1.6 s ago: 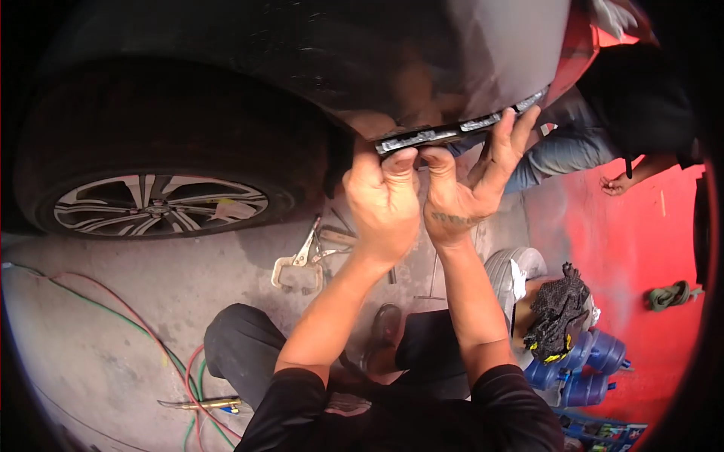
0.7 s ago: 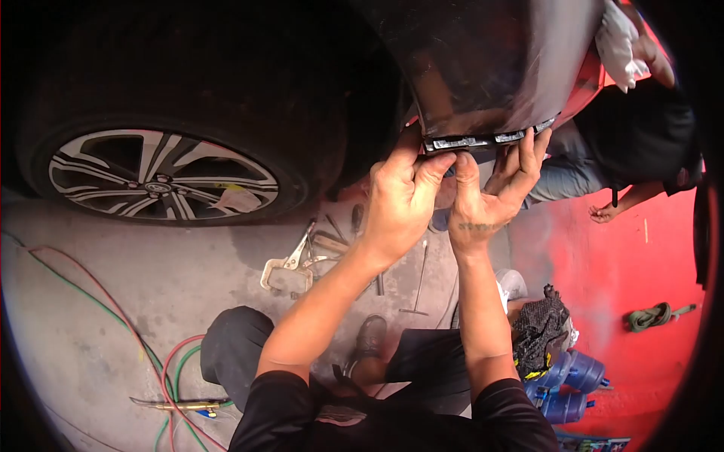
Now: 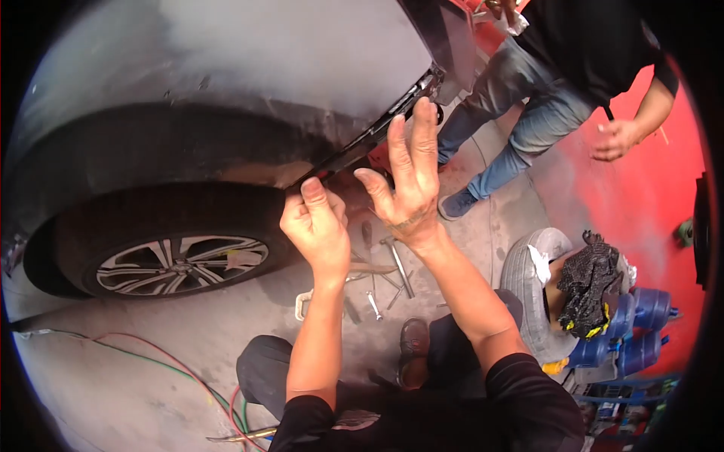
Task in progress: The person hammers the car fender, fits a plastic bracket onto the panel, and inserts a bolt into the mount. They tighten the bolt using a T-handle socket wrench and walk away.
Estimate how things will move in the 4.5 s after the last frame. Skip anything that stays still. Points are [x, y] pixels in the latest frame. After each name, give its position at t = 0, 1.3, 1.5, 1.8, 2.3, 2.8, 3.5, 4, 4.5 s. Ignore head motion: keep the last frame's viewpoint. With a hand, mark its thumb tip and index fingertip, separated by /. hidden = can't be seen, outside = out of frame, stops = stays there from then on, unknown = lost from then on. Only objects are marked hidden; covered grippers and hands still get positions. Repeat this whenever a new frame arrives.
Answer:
black plastic bumper bracket: [368, 136] [338, 119] [330, 117] [401, 87] stops
left hand: [305, 178]/[328, 206] [307, 173]/[326, 189] [316, 171]/[326, 176] [409, 133]/[399, 136] [400, 96]/[403, 89] [380, 91]/[391, 85] [388, 97]/[394, 89] [387, 100]/[392, 91] [393, 105]/[390, 94]
right hand: [359, 169]/[399, 113] [419, 147]/[416, 100] [417, 149]/[417, 101] [428, 155]/[427, 109] [418, 137]/[419, 108] [397, 136]/[409, 102] [401, 138]/[410, 102] [404, 141]/[416, 105] [396, 166]/[423, 111]

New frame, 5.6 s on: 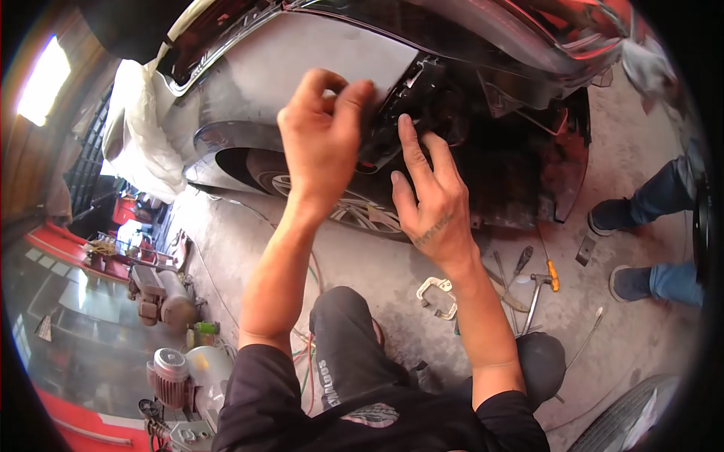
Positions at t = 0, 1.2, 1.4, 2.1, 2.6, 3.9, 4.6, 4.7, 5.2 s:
wooden wire brush: [506, 294] [506, 294] [506, 294] [506, 294] [506, 294] hidden [493, 283] [496, 288] [496, 288]
left hand: [367, 82]/[353, 95] [393, 121]/[367, 119] [399, 112]/[371, 111] [386, 107]/[360, 103] [389, 100]/[374, 98] [379, 128]/[345, 130] [414, 294]/[419, 292] [412, 289]/[419, 291] [415, 287]/[421, 285]
right hand: [404, 179]/[405, 119] [450, 154]/[466, 111] [453, 155]/[462, 110] [460, 141]/[470, 105] [458, 139]/[465, 100] [405, 111]/[460, 102] [511, 299]/[513, 295] [478, 302]/[481, 298] [457, 322]/[464, 314]

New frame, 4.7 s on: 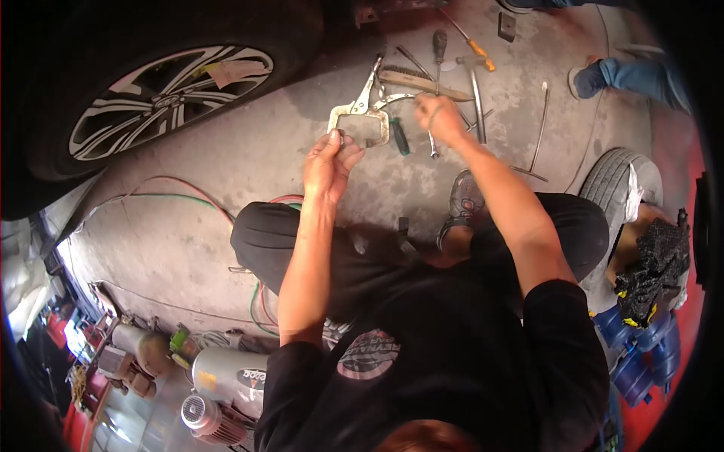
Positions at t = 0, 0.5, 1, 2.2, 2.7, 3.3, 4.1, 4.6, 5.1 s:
long yellow-handled screwdriver: [466, 36] [466, 36] [466, 36] [490, 98] [466, 198] [489, 174] [565, 84] [536, 49] [496, 140]
small metal bolt: [340, 137] [345, 130] [347, 125] [333, 77] [300, 53] outside hidden hidden outside
left hand: [332, 133]/[341, 131] [338, 127]/[343, 121] [335, 127]/[345, 119] [318, 78]/[333, 73] [274, 55]/[301, 43] outside unknown
right hand: [417, 108]/[416, 102] [400, 142]/[402, 129] [494, 113]/[498, 105] [506, 172]/[511, 149] [515, 287]/[533, 260] [508, 278]/[531, 249] [561, 233]/[626, 222] [550, 207]/[607, 186] [482, 173]/[493, 162]

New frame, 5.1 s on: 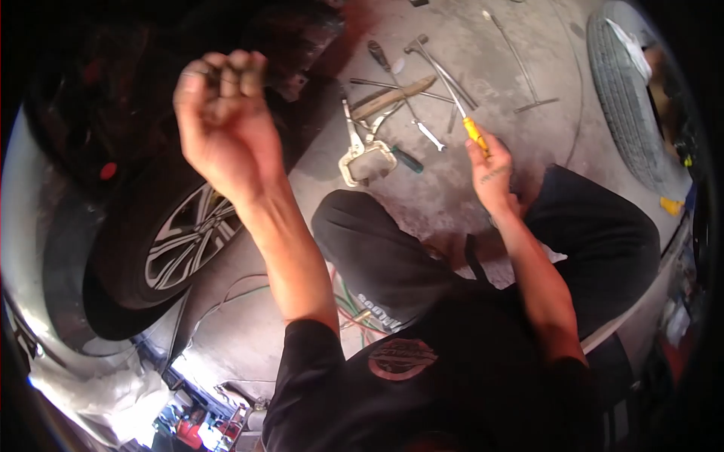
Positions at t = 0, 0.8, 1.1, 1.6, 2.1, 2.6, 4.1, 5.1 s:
T-handle socket wrench: [516, 59] [502, 56] [423, 70] [362, 101] [358, 103] [235, 89] [120, 159] [71, 172]
long yellow-handled screwdriver: [458, 104] [418, 129] stops
small metal bolt: [210, 75] [346, 138] [314, 89] [253, 82] [237, 89] [107, 69] hidden hidden
left hand: [187, 86]/[203, 68] [339, 141]/[344, 134] [304, 95]/[311, 86] [238, 92]/[251, 77] [225, 93]/[239, 80] [101, 112]/[119, 67] [51, 113]/[71, 66] [51, 135]/[34, 119]
right hand: [470, 141]/[473, 124] [514, 94]/[519, 87] [491, 105]/[466, 98] [553, 154]/[526, 133] [535, 145]/[508, 134] [453, 162]/[416, 135] [410, 366]/[235, 397] [458, 213]/[387, 136]

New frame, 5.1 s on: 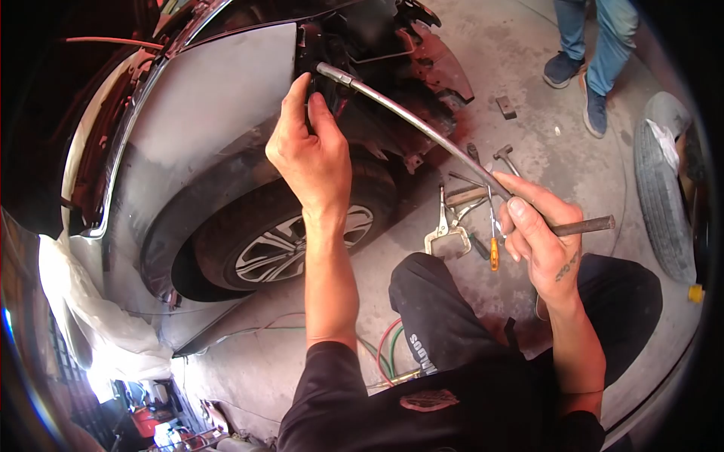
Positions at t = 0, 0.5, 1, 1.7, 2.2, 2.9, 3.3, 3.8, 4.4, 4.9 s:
T-handle socket wrench: [432, 133] [448, 136] [445, 132] [455, 125] [511, 165] [472, 130] [463, 140] [532, 153] [520, 183] [531, 169]
small metal bolt: hidden hidden hidden hidden [323, 66] hidden hidden hidden hidden [448, 135]
left hand: [318, 98]/[308, 76] [323, 74]/[321, 65] [320, 73]/[319, 67] [318, 74]/[316, 73] [318, 95]/[319, 79] [313, 85]/[313, 71] [324, 81]/[320, 67] [428, 204]/[426, 198] [445, 187]/[445, 186] [442, 139]/[443, 137]
right hand: [518, 202]/[498, 180] [532, 202]/[512, 181] [524, 188]/[503, 171] [530, 185]/[512, 163] [523, 185]/[517, 172] [553, 199]/[535, 178] [531, 192]/[509, 176] [558, 176]/[549, 163] [551, 211]/[545, 205] [586, 216]/[574, 201]

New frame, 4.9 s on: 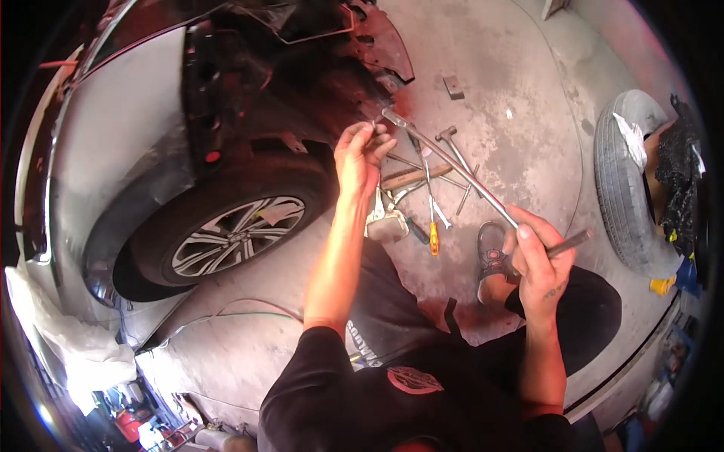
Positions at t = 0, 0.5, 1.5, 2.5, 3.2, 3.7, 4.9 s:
T-handle socket wrench: [462, 169] [421, 178] [374, 183] [347, 184] [333, 176] [333, 162] [298, 159]
small metal bolt: [374, 123] [312, 119] [261, 96] [219, 85] [209, 72] hidden hidden
left hand: [367, 128]/[369, 125] [306, 120]/[310, 110] [254, 105]/[270, 91] [209, 93]/[219, 91] [219, 112]/[209, 77] [225, 115]/[206, 75] [256, 121]/[194, 84]
right hand: [525, 227]/[512, 209] [519, 243]/[499, 223] [463, 263]/[445, 233] [437, 265]/[425, 233] [421, 259]/[402, 224] [426, 251]/[412, 213] [434, 281]/[388, 224]

